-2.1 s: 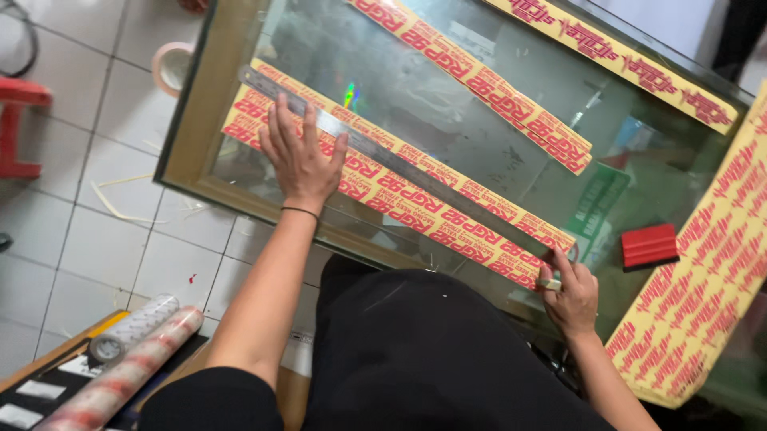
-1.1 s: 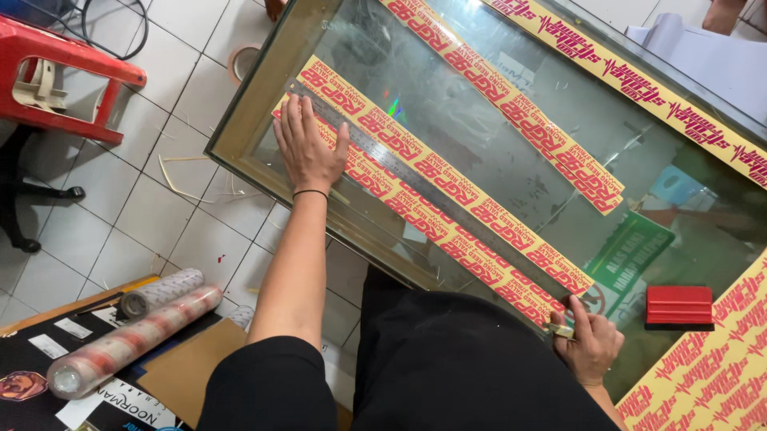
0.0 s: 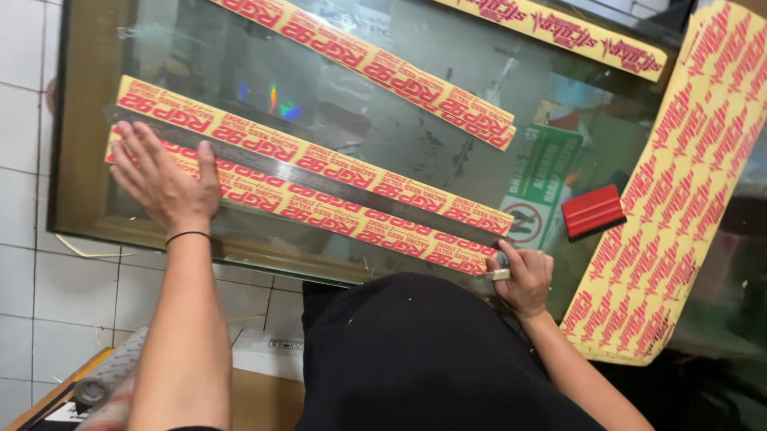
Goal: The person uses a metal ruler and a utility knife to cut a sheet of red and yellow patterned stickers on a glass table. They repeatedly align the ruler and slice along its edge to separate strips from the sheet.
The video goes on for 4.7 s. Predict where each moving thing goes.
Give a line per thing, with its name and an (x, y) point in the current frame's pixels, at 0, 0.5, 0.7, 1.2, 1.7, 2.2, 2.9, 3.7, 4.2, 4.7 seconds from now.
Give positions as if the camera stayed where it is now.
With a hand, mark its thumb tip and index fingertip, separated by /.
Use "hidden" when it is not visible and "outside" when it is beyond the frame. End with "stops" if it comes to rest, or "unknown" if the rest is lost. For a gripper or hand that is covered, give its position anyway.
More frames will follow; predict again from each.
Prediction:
long metal ruler: (307, 181) (310, 180) (311, 179) (310, 179) (313, 184) (330, 189) (327, 187) (315, 186) (306, 181) (322, 186)
left hand: (204, 143)/(137, 123) (203, 141)/(134, 123) (203, 141)/(132, 122) (202, 141)/(132, 122) (205, 150)/(127, 127) (197, 148)/(135, 127) (200, 149)/(136, 128) (207, 149)/(139, 127) (197, 145)/(137, 125) (239, 159)/(135, 122)

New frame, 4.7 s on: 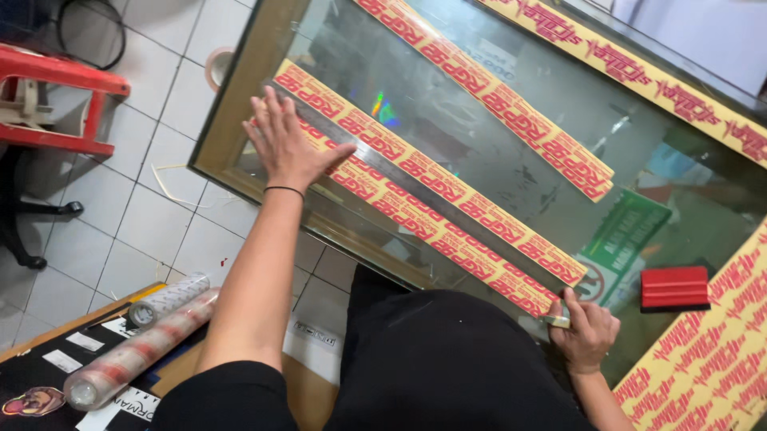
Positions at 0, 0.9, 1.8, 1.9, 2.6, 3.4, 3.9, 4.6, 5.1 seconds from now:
long metal ruler: (415, 189) (389, 177) (392, 179) (393, 180) (404, 181) (404, 181) (404, 180) (411, 190) (413, 190)
yellow utility knife: (557, 321) (399, 119) (300, 96) (305, 100) (373, 146) (366, 142) (422, 184) (443, 199) (443, 200)
left hand: (356, 146)/(284, 96) (357, 150)/(293, 105) (352, 151)/(290, 103) (334, 141)/(288, 100) (359, 141)/(287, 98) (417, 188)/(349, 147) (417, 187)/(349, 145) (481, 241)/(420, 200) (493, 245)/(422, 199)
right hand: (560, 300)/(565, 291) (396, 138)/(394, 110) (317, 107)/(298, 93) (323, 112)/(304, 97) (384, 154)/(369, 136) (384, 145)/(362, 133) (439, 198)/(419, 178) (464, 210)/(443, 200) (466, 208)/(443, 201)

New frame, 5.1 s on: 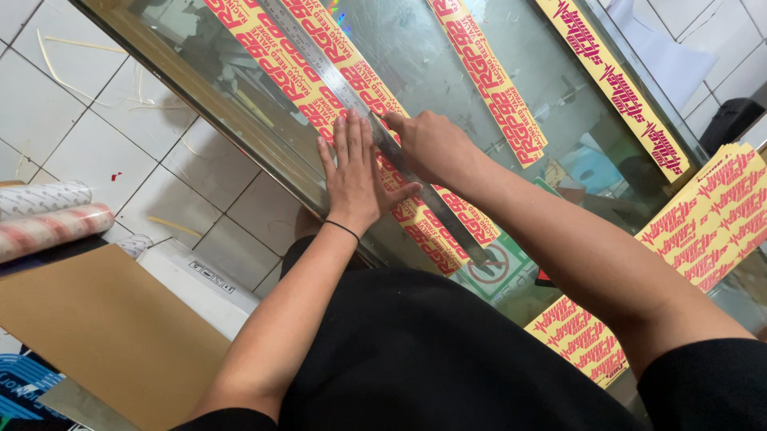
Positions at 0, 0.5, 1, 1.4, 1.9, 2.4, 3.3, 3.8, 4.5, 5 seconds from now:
long metal ruler: (357, 108) (359, 108) (360, 112) (362, 109) (368, 120) (351, 98) (345, 100) (345, 106) stops
yellow utility knife: (386, 123) (387, 123) (409, 157) (453, 209) (491, 258) (500, 254) (438, 153) (455, 133) (494, 108) (475, 238)
red and yellow RGP sticker strip: (373, 95) (373, 95) (373, 95) (373, 95) (373, 95) (373, 95) (364, 82) (371, 32) outside (455, 20)
left hand: (426, 186)/(364, 120) (426, 188)/(367, 122) (410, 189)/(367, 122) (418, 187)/(365, 121) (416, 187)/(363, 122) (422, 189)/(365, 121) (379, 181)/(365, 125) (357, 7)/(358, 30) outside (291, 51)/outside
right hand: (408, 136)/(386, 126) (405, 141)/(387, 122) (414, 182)/(407, 152) (463, 233)/(450, 204) (505, 279)/(490, 256) (503, 268)/(504, 252) (429, 182)/(451, 167) (427, 173)/(450, 126) (475, 107)/(494, 121) (459, 253)/(479, 234)

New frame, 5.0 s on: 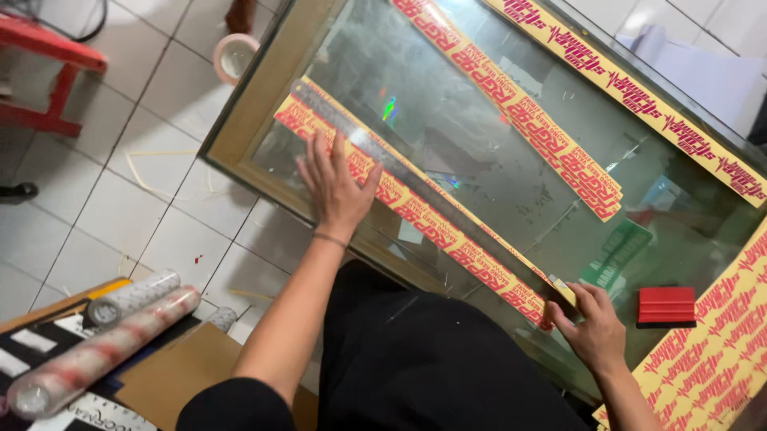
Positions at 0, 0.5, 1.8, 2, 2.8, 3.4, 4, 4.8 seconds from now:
long metal ruler: (429, 195) (428, 199) (424, 213) (421, 212) (409, 205) (409, 204) (410, 204) (423, 215)
yellow utility knife: (564, 291) (554, 286) (540, 345) (539, 344) (540, 351) stops
left hand: (380, 166)/(339, 134) (386, 161)/(352, 138) (338, 146)/(305, 128) (338, 147)/(302, 120) (339, 144)/(303, 119) (340, 144)/(305, 120) (340, 143)/(305, 118) (338, 141)/(295, 109)
right hand: (552, 308)/(568, 286) (556, 308)/(567, 292) (555, 328)/(550, 316) stops

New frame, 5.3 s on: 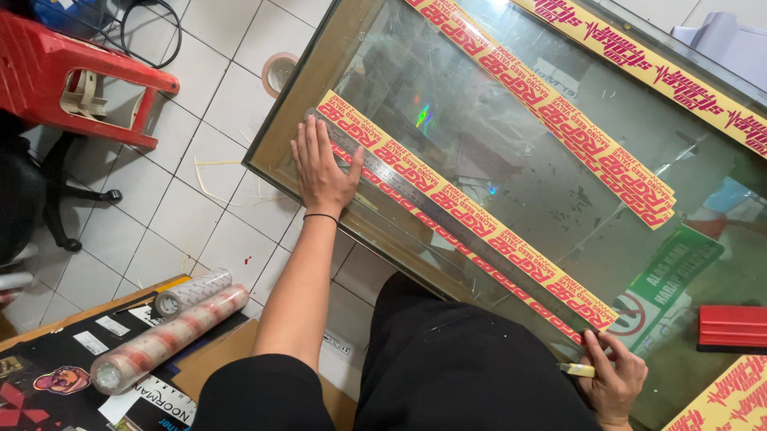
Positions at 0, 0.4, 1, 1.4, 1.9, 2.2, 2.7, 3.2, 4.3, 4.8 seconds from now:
long metal ruler: (446, 219) (444, 219) (438, 214) (439, 215) (439, 217) (439, 217) (446, 221) (446, 220) (428, 215) (421, 209)
yellow utility knife: (578, 370) (575, 368) (571, 369) (572, 369) (572, 369) (571, 369) (573, 370) (573, 371) (355, 120) (333, 121)
left hand: (360, 149)/(320, 120) (360, 149)/(320, 120) (359, 147)/(321, 120) (360, 148)/(322, 121) (361, 150)/(322, 123) (361, 150)/(320, 122) (358, 149)/(317, 120) (358, 150)/(319, 120) (383, 172)/(321, 123) (380, 173)/(321, 123)
right hand: (593, 343)/(587, 333) (589, 345)/(587, 334) (592, 347)/(586, 333) (591, 344)/(587, 332) (591, 345)/(585, 332) (587, 346)/(584, 333) (592, 349)/(586, 334) (594, 349)/(586, 334) (369, 137)/(352, 110) (348, 132)/(332, 121)

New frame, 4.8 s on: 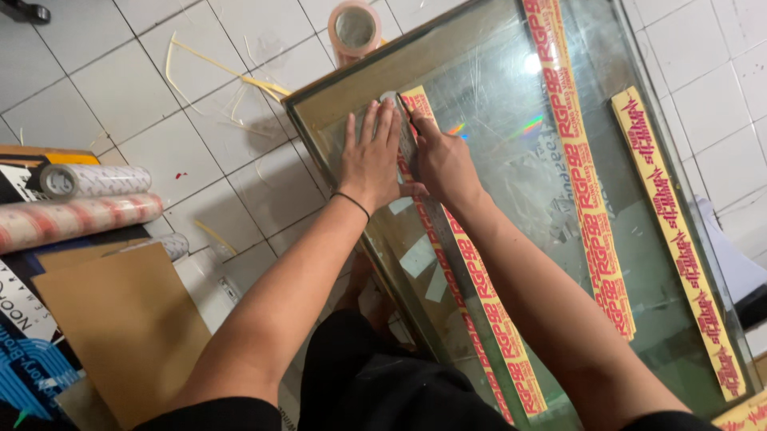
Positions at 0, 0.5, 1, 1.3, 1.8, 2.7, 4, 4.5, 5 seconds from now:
long metal ruler: (451, 251) (451, 251) (454, 259) (455, 260) (454, 261) (468, 292) (466, 286) (472, 298) (469, 284)
yellow utility knife: (411, 120) (432, 174) (448, 211) (445, 206) (446, 214) (487, 305) (485, 309) (514, 379) outside
left hand: (429, 196)/(397, 113) (432, 190)/(399, 110) (440, 202)/(415, 142) (464, 271)/(434, 211) (461, 270)/(433, 204) (498, 355)/(465, 290) stops
right hand: (421, 139)/(410, 119) (445, 199)/(436, 171) (469, 235)/(453, 203) (466, 223)/(448, 213) (466, 241)/(449, 208) (507, 330)/(487, 305) (499, 332)/(484, 309) (517, 404)/(514, 376) outside

